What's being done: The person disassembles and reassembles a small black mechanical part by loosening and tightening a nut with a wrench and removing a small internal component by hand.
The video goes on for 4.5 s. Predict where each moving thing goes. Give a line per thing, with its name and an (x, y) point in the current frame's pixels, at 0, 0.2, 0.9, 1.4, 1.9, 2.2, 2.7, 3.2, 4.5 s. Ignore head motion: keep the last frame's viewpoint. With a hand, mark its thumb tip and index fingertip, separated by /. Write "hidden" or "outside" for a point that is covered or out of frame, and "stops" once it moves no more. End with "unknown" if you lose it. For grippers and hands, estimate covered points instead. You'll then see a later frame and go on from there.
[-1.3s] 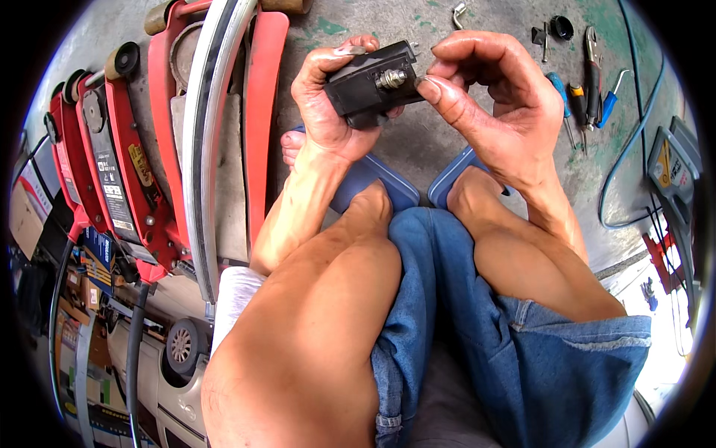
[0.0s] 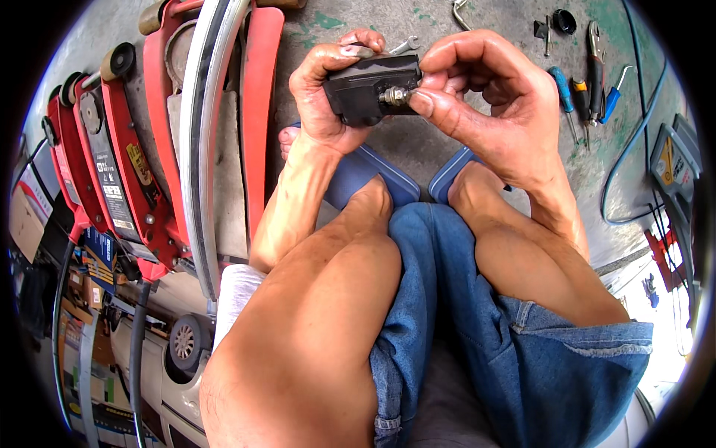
left hand: (343, 51)/(373, 46) (346, 56)/(376, 48) (332, 63)/(357, 44) (328, 62)/(347, 40) (325, 62)/(345, 41) (324, 63)/(343, 43) (328, 62)/(344, 41) (332, 59)/(343, 40) (327, 61)/(337, 41)

